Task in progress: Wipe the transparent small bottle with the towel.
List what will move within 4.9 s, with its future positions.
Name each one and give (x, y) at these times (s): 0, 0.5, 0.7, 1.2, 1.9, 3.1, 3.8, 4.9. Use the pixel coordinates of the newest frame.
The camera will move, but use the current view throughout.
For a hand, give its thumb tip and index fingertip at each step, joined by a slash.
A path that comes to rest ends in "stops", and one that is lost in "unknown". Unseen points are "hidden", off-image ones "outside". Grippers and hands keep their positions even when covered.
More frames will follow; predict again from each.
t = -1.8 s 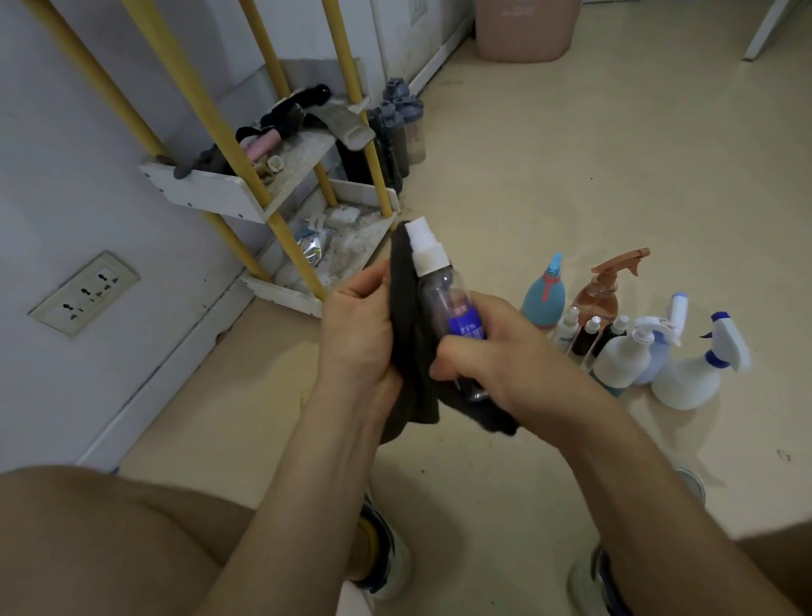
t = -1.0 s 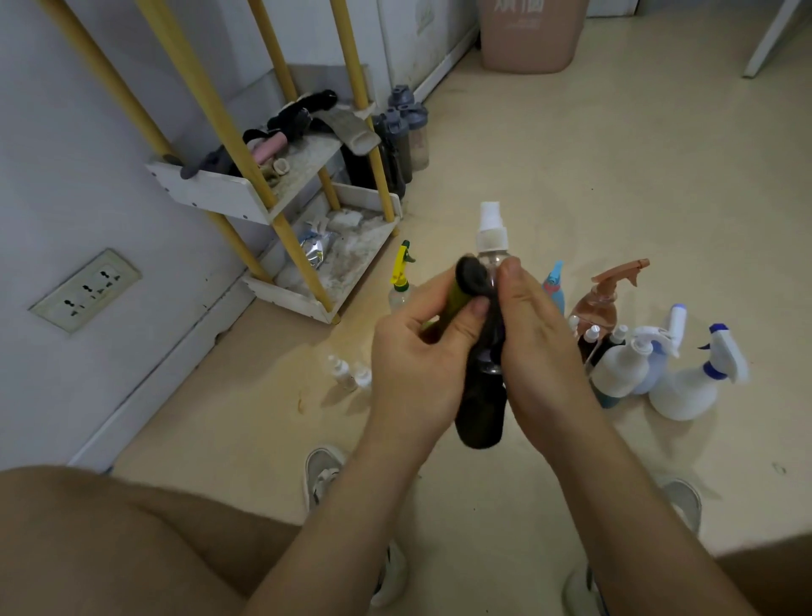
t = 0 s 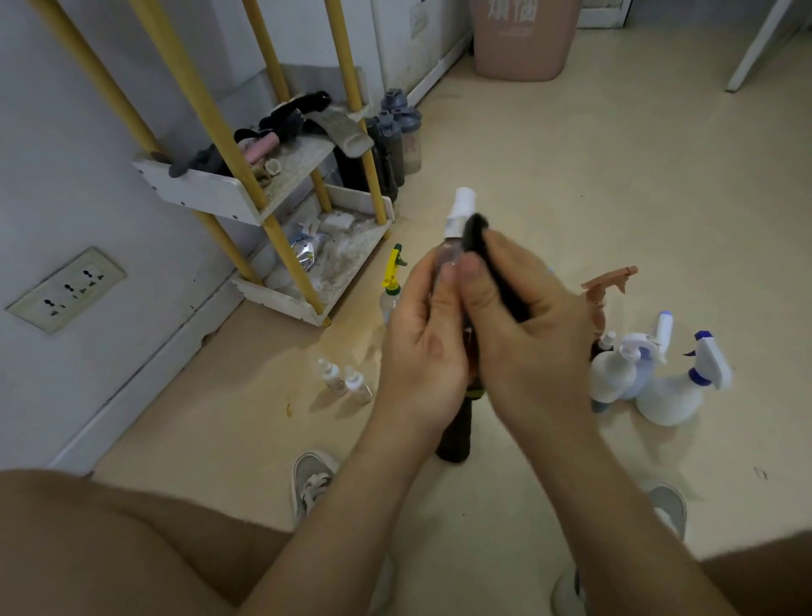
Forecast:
transparent small spray bottle with blue label: (453, 254) (462, 263) (450, 267) (463, 279) (483, 289) (432, 257) (471, 270) (535, 361)
green and dark grey towel: (488, 298) (482, 263) (468, 286) (495, 327) (511, 309) (451, 397) (510, 388) (540, 436)
left hand: (464, 258)/(492, 246) (499, 305)/(472, 259) (470, 284)/(469, 262) (448, 272)/(484, 253) (491, 302)/(463, 246) (413, 252)/(444, 253) (479, 271)/(474, 251) (537, 358)/(543, 355)
right hand: (472, 252)/(459, 229) (467, 257)/(457, 259) (453, 277)/(442, 245) (530, 252)/(526, 226) (502, 265)/(515, 234) (458, 329)/(453, 306) (534, 279)/(509, 303) (578, 387)/(569, 383)

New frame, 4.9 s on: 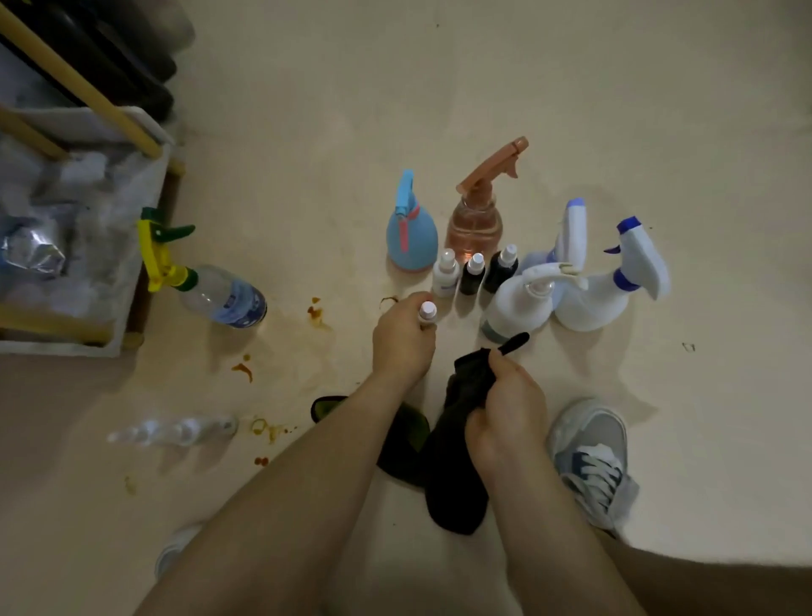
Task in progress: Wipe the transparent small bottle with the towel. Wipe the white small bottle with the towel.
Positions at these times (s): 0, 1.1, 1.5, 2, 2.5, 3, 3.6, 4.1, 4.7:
green and dark grey towel: (450, 445) (240, 490) (243, 459) outside outside outside hidden hidden outside
white small spray bottle: (200, 431) (201, 431) (201, 430) outside outside hidden hidden hidden hidden
left hand: (426, 316)/(434, 306) (129, 419)/(126, 407) (166, 429)/(172, 412) outside unknown
right hand: (484, 355)/(471, 351) (222, 393)/(219, 423) (233, 399)/(237, 384) outside outside unknown

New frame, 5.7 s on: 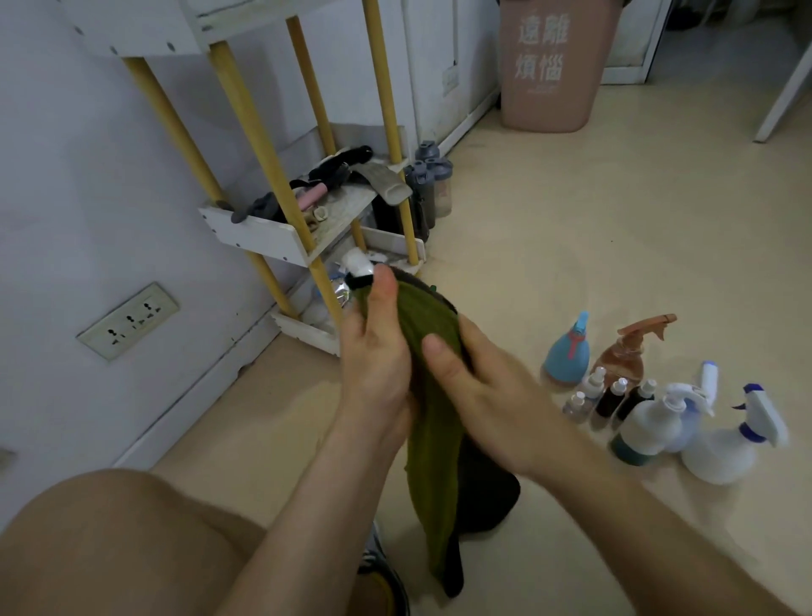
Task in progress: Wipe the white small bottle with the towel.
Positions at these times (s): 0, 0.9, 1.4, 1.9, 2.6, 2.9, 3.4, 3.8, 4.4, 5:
green and dark grey towel: (438, 419) (462, 400) (421, 363) (475, 445) (434, 333) (456, 374) (461, 415) (470, 394) (419, 400) (473, 392)
white small spray bottle: (363, 269) (503, 303) (488, 297) (492, 321) (475, 314) (503, 349) (490, 376) (417, 276) (509, 324) (509, 312)
left hand: (390, 264)/(420, 292) (438, 311)/(439, 368) (359, 271)/(414, 265) (447, 295)/(477, 305) (393, 267)/(469, 255) (455, 287)/(480, 274) (450, 286)/(476, 288) (489, 301)/(498, 307) (340, 258)/(387, 247) (453, 285)/(490, 266)
right hand: (434, 329)/(424, 304) (501, 289)/(472, 307) (534, 273)/(514, 267) (521, 287)/(501, 275) (473, 299)/(465, 260) (507, 291)/(459, 346) (503, 302)/(493, 335) (508, 298)/(501, 330) (512, 283)/(475, 306) (516, 265)/(495, 277)

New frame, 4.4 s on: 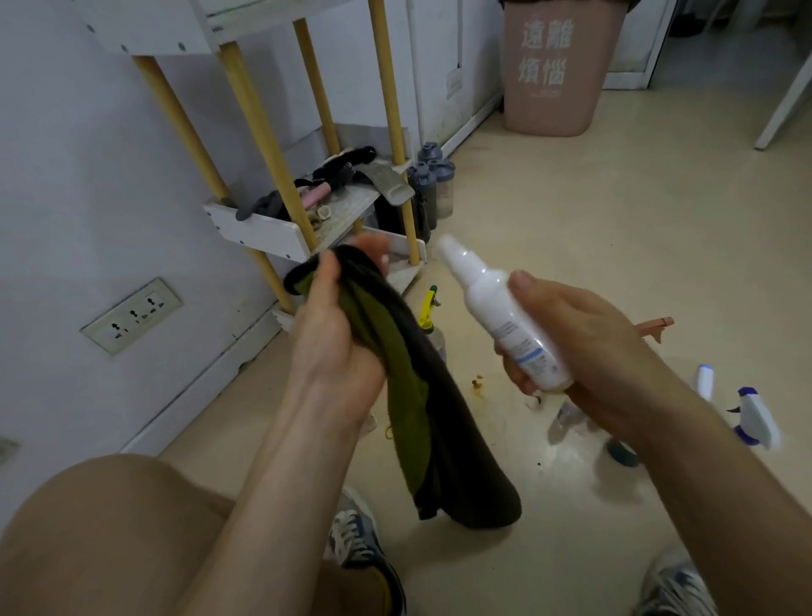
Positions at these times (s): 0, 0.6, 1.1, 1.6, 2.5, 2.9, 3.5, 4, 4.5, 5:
green and dark grey towel: (419, 394) (471, 386) (491, 403) (479, 392) (506, 394) (502, 418) (481, 390) (452, 419) (485, 429) (482, 446)
white small spray bottle: (507, 320) (506, 309) (534, 264) (541, 272) (574, 293) (541, 282) (478, 301) (440, 337) (451, 360) (498, 337)
left hand: (343, 255)/(389, 244) (454, 281)/(489, 265) (500, 340)/(486, 319) (467, 306)/(477, 283) (501, 322)/(525, 298) (468, 315)/(492, 325) (397, 276)/(448, 272) (445, 315)/(449, 321) (448, 326)/(469, 334) (496, 326)/(478, 328)
right hand: (510, 281)/(475, 303) (514, 263)/(495, 275) (550, 259)/(515, 249) (532, 277)/(526, 241) (552, 274)/(547, 273) (490, 296)/(540, 259) (479, 296)/(491, 246) (447, 368)/(449, 302) (478, 323)/(470, 306) (514, 315)/(513, 311)

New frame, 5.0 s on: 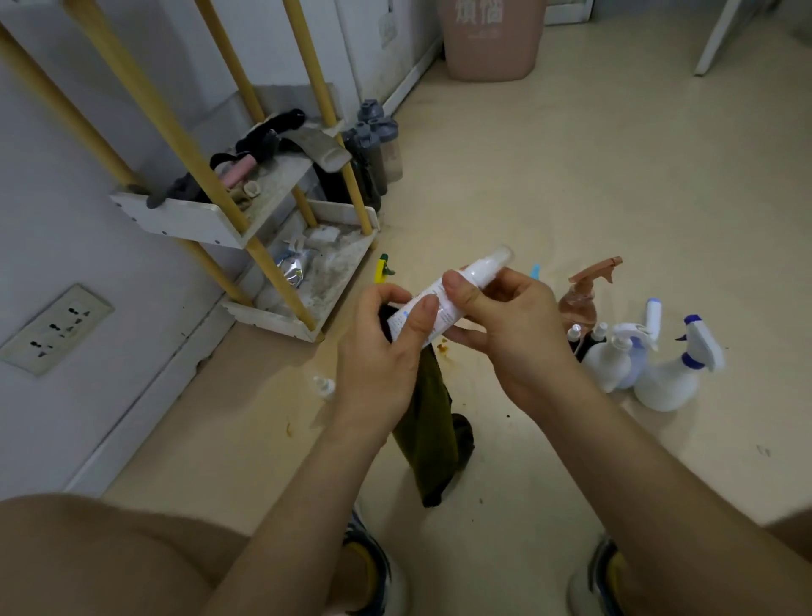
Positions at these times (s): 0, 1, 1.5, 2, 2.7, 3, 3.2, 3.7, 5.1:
green and dark grey towel: (429, 419) (538, 429) (533, 425) (524, 430) (503, 405) (422, 377) (393, 357) (387, 371) (418, 372)
white small spray bottle: (441, 302) (547, 350) (579, 369) (597, 410) hidden hidden hidden (591, 409) (591, 409)
white small spray bottle with red and blue label: (325, 387) (325, 387) (325, 387) (325, 387) (325, 387) (325, 387) (325, 387) (329, 390) (420, 280)
left hand: (430, 292)/(415, 296) (554, 350)/(551, 335) (523, 366)/(525, 347) (508, 393)/(526, 385) (477, 349)/(505, 330) (383, 294)/(399, 278) (307, 291)/(307, 280) (325, 379)/(314, 364) (392, 340)/(393, 318)
right hand: (449, 278)/(451, 273) (578, 331)/(564, 336) (593, 361)/(597, 349) (595, 406)/(594, 406) (519, 318)/(494, 338) (424, 314)/(420, 331) (401, 272)/(392, 289) (384, 350)/(381, 343) (393, 304)/(397, 286)

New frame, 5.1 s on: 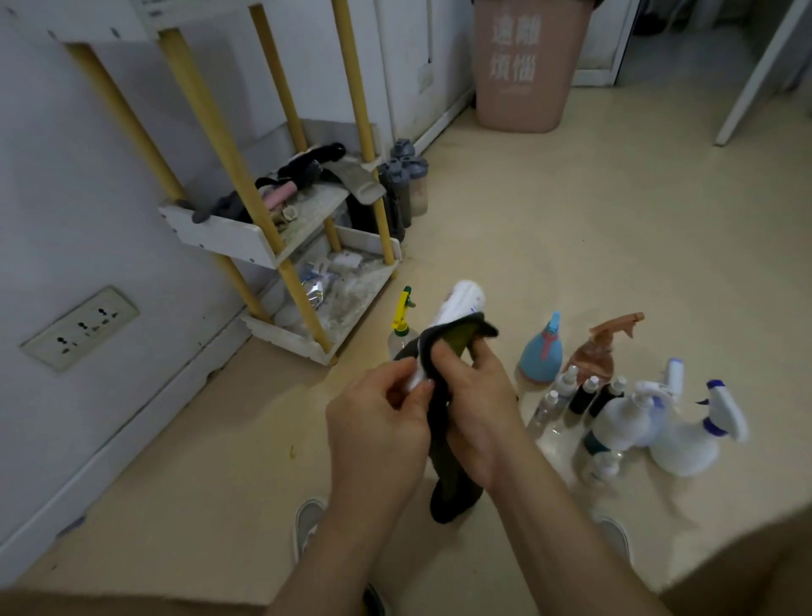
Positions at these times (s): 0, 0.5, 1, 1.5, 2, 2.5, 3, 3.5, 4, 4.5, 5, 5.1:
green and dark grey towel: (447, 413) (477, 437) (453, 452) (483, 462) (434, 429) (418, 471) (417, 415) (435, 408) (431, 425) (438, 421) (472, 480) (469, 478)
white small spray bottle with red and blue label: (450, 320) (468, 370) (465, 343) (472, 334) (398, 309) (448, 373) (424, 350) (468, 404) (391, 316) (408, 290) (425, 324) (434, 318)
left hand: (424, 379)/(428, 358) (419, 422)/(449, 433) (440, 394)/(429, 381) (444, 394)/(459, 336) (408, 332)/(428, 334) (403, 343)/(442, 395) (361, 330)/(390, 311) (423, 310)/(435, 312) (433, 335)/(428, 333) (416, 307)/(439, 309) (471, 361)/(449, 335) (473, 368)/(449, 335)
right hand: (428, 343)/(431, 325) (512, 310)/(488, 312) (455, 337)/(445, 340) (498, 311)/(486, 357) (447, 393)/(432, 393) (425, 325)/(428, 325) (447, 369)/(454, 336) (465, 367)/(441, 396) (457, 340)/(460, 332) (454, 365)/(431, 350) (460, 395)/(438, 396) (471, 392)/(457, 409)

